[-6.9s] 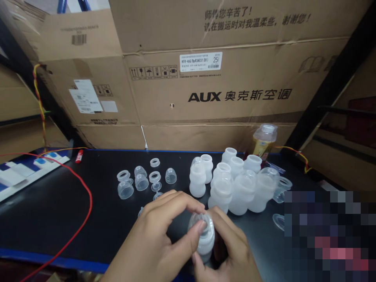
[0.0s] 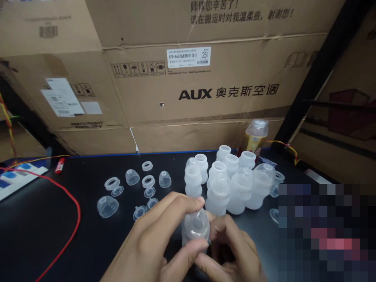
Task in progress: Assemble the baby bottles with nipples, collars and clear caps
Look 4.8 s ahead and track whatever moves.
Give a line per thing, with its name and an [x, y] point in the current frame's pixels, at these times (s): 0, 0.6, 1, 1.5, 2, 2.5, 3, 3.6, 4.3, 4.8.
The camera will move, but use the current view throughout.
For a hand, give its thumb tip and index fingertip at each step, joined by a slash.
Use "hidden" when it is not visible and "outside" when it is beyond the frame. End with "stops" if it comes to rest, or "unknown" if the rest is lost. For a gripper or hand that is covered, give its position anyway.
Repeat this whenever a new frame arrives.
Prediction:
clear silicone nipple: [197, 224] [198, 223] [199, 222] [195, 219] [194, 220] [193, 224] [192, 220] [193, 213] [189, 212] [190, 211]
clear dome cap: [196, 223] [198, 224] [199, 225] [196, 223] [195, 224] [192, 226] [191, 222] [192, 215] [185, 202] [185, 198]
left hand: [191, 236]/[203, 208] [189, 232]/[202, 211] [192, 232]/[202, 215] [207, 245]/[215, 208] [197, 231]/[202, 198] [199, 251]/[214, 217] [208, 234]/[195, 216] [211, 208]/[197, 212] [209, 200]/[193, 196] [200, 187]/[193, 187]
right hand: [191, 252]/[212, 248] [191, 243]/[214, 251] [194, 241]/[213, 252] [186, 249]/[187, 218] [193, 248]/[185, 215] [187, 251]/[181, 220] [185, 254]/[183, 220] [188, 246]/[185, 221] [184, 249]/[188, 216] [184, 246]/[186, 212]

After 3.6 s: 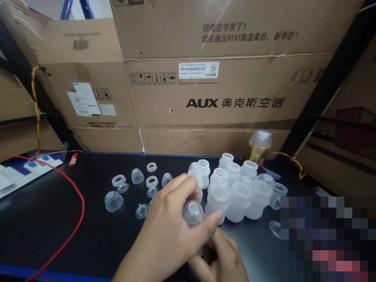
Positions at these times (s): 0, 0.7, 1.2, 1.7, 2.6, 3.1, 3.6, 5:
frosted baby bottle with collar: [195, 233] [193, 235] [196, 236] [196, 242] [198, 241] [198, 241] [197, 240] [193, 240]
clear silicone nipple: [193, 214] [190, 213] [191, 212] [191, 222] stops
clear dome cap: [193, 213] [187, 201] [187, 197] [188, 214] [181, 219] [181, 222] [180, 217] [159, 226]
left hand: [210, 208]/[197, 211] [209, 201]/[195, 196] [202, 188]/[196, 188] [200, 203]/[199, 201] [198, 217]/[188, 203] [202, 226]/[188, 205] [193, 213]/[186, 201] [173, 206]/[176, 209]
right hand: [187, 245]/[186, 221] [182, 246]/[188, 217] [183, 244]/[187, 212] [188, 244]/[186, 215] [180, 244]/[192, 217] [182, 242]/[200, 207] [180, 247]/[199, 208] [181, 251]/[195, 225]

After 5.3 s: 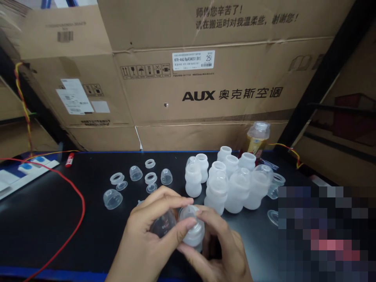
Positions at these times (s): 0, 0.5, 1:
left hand: [193, 214]/[198, 207] [195, 212]/[198, 211] [193, 218]/[192, 212]
right hand: [181, 242]/[193, 218] [190, 240]/[201, 209] [189, 238]/[196, 217]

